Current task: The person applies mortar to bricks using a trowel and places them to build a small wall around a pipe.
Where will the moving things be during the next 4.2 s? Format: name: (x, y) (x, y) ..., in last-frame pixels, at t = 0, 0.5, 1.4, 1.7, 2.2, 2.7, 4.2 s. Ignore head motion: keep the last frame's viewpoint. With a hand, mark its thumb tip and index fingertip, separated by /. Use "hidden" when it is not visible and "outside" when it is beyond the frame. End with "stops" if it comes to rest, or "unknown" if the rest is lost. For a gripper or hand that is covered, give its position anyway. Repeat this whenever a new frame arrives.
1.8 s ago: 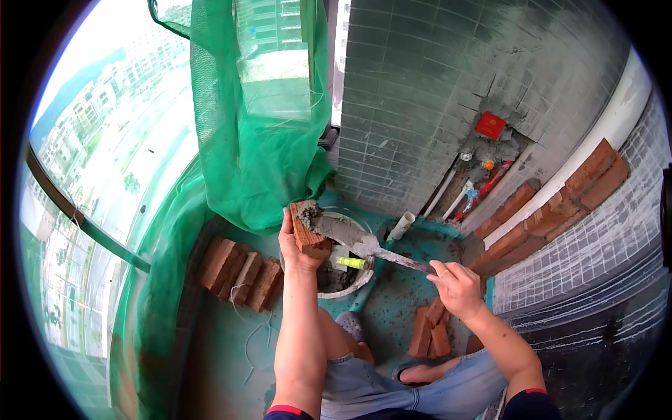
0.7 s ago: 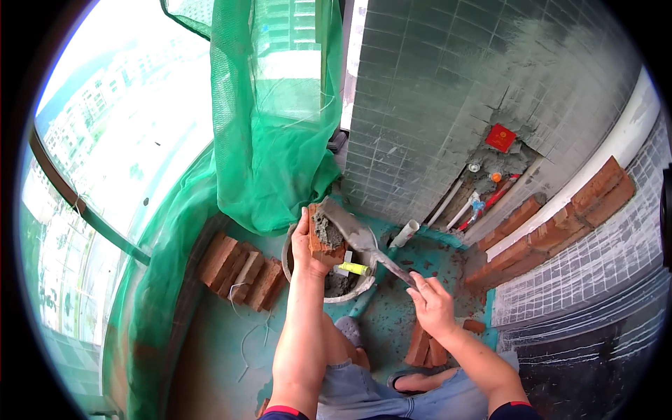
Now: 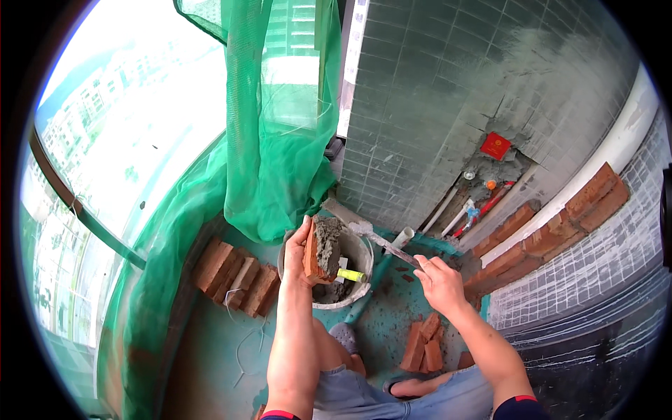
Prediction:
long-handled metal trowel: (376, 238) (345, 315) (366, 297) (393, 293) (511, 246) (539, 256) (488, 299)
red clay brick: (322, 250) (299, 239) (301, 235) (307, 242) (465, 285) (502, 290) (546, 192)
left hand: (301, 217)/(322, 219) (273, 219)/(304, 215) (274, 222)/(290, 214) (278, 226)/(296, 222) (447, 288)/(446, 253) (499, 310)/(501, 278) (549, 194)/(545, 175)
right hand: (418, 274)/(418, 258) (378, 340)/(377, 329) (413, 341)/(412, 323) (407, 344)/(409, 337) (482, 309)/(472, 302) (525, 302)/(513, 313) (485, 327)/(477, 336)

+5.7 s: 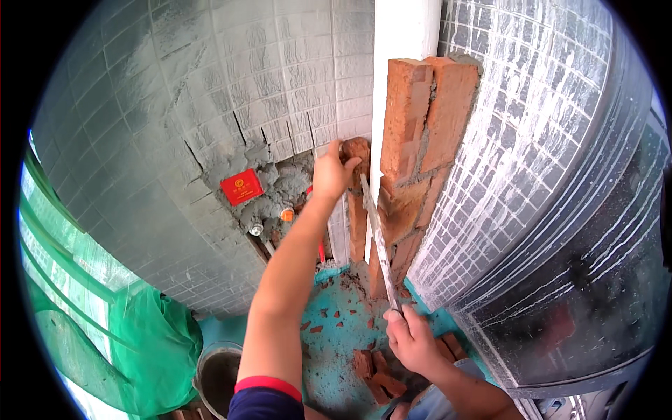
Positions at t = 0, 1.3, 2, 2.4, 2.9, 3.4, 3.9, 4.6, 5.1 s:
long-handled metal trowel: (377, 236) (378, 204) (338, 238) (328, 248) (337, 240) (345, 243) (349, 215) (363, 165) (374, 171)
left hand: (357, 161)/(347, 148) (359, 173)/(349, 168) (351, 161)/(337, 159) (349, 159)/(339, 159) (348, 159)/(336, 158) (340, 179)/(329, 188) (313, 324)/(314, 324) (316, 329)/(317, 330) (317, 331)/(317, 332)
right hand: (392, 315)/(388, 323) (391, 280)/(392, 267) (350, 283)/(353, 285) (345, 283)/(351, 284) (348, 281)/(352, 286) (365, 277)/(367, 281) (370, 251)/(367, 254) (389, 206)/(395, 219) (391, 195)/(379, 203)

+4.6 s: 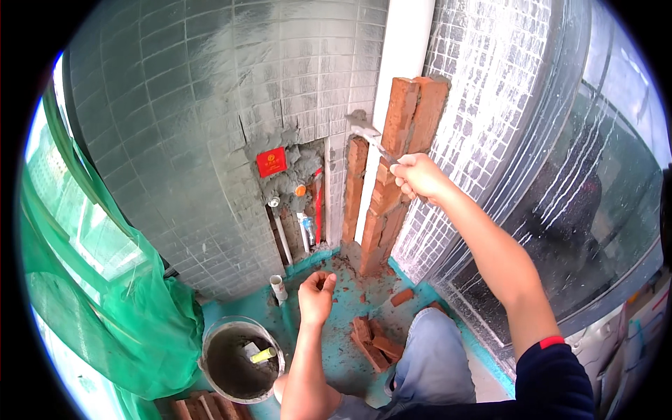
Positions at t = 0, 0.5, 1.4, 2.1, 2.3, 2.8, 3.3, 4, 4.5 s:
long-handled metal trowel: (375, 142) (378, 149) (395, 263) (345, 280) (302, 318) (254, 374) (254, 374) (258, 355) (271, 353)
broken red clay brick: (361, 330) (361, 330) (361, 330) (305, 332) (227, 352) (186, 394) (179, 388) (217, 370) (199, 374)
left hand: (333, 276)/(332, 279) (334, 275)/(332, 279) (348, 328)/(332, 327) (301, 327)/(292, 324) (219, 348)/(217, 339) (172, 384)/(174, 379) (166, 385)/(169, 375) (188, 353)/(202, 346) (176, 363)/(185, 354)
right hand: (392, 168)/(395, 177) (390, 165)/(381, 172) (406, 288)/(407, 299) (368, 307)/(375, 315) (329, 338)/(341, 344) (269, 371)/(272, 370) (271, 370)/(282, 370) (307, 358)/(298, 346) (317, 361)/(309, 348)

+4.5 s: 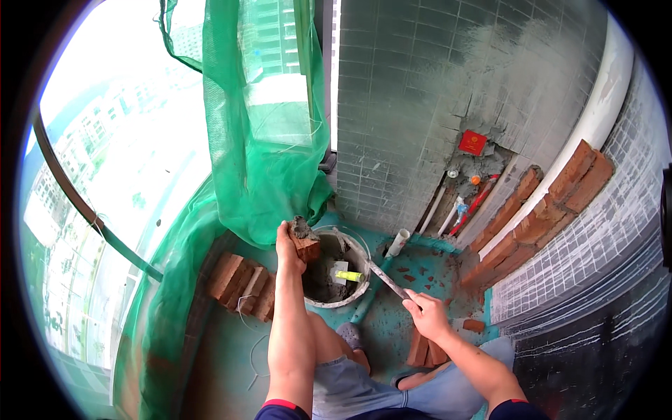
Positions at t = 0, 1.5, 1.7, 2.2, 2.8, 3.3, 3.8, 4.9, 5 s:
long-handled metal trowel: (376, 270) (368, 287) (366, 275) (391, 303) (434, 329) (442, 333) (434, 331) (430, 318) (440, 315)
broken red clay brick: (303, 240) (299, 240) (301, 241) (305, 233) (475, 209) (531, 158) (545, 151) (545, 159) (548, 160)
left hand: (286, 221)/(301, 221) (280, 222)/(301, 221) (279, 222)/(299, 220) (279, 222)/(297, 218) (456, 204)/(457, 194) (523, 156)/(518, 147) (548, 158)/(533, 141) (543, 162)/(536, 147) (545, 163)/(540, 149)
right hand: (405, 302)/(407, 288) (394, 321)/(396, 308) (392, 314)/(395, 301) (414, 340)/(419, 328) (432, 361)/(437, 353) (438, 365)/(437, 361) (431, 365)/(427, 365) (426, 368)/(421, 367) (435, 361)/(430, 365)

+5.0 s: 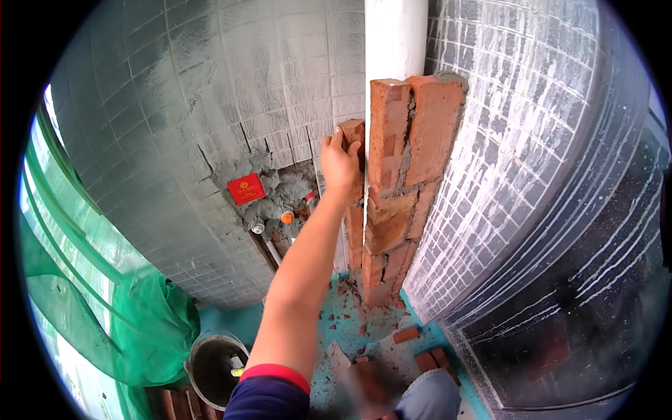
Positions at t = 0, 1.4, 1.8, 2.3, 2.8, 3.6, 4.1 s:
long-handled metal trowel: (342, 367) (343, 161) (347, 145) (347, 266) (319, 213) (318, 238) (367, 189)
left hand: (357, 142)/(340, 130) (354, 149)/(343, 151) (356, 150)/(345, 152) (353, 142)/(346, 127) (350, 139)/(342, 132) stops
right hand: (366, 413)/(364, 417) (358, 213)/(368, 180) (365, 216)/(373, 187) (362, 326)/(367, 316) (328, 261)/(338, 246) (329, 293)/(333, 304) (383, 260)/(390, 222)

